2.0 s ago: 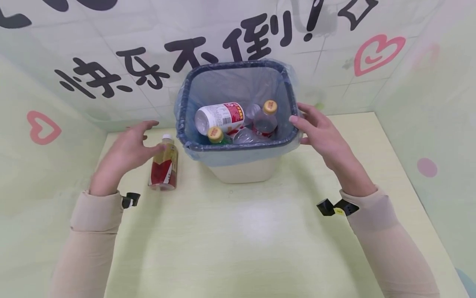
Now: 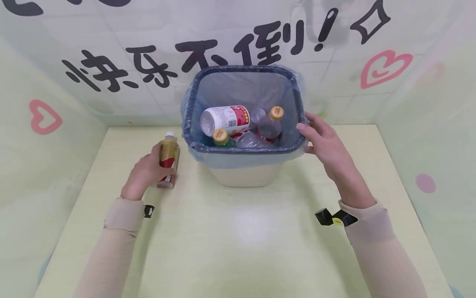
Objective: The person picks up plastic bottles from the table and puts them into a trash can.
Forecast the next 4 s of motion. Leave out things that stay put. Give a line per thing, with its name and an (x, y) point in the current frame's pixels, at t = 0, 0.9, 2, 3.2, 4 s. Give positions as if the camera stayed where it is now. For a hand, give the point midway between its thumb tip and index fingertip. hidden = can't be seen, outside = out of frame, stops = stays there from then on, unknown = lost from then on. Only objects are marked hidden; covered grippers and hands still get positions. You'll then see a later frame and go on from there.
gold and red plastic bottle with white cap: (168, 161) (157, 146) (141, 102) (166, 74) (214, 76)
left hand: (161, 156) (150, 141) (130, 93) (155, 63) (204, 70)

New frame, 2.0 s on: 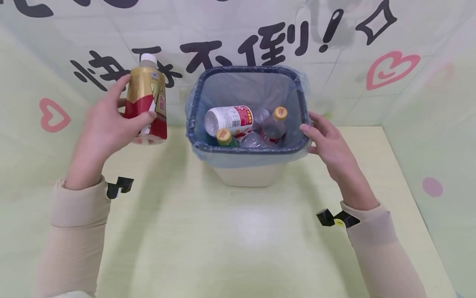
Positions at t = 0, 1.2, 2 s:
gold and red plastic bottle with white cap: (147, 102) (171, 74) (218, 76)
left hand: (136, 92) (160, 63) (208, 70)

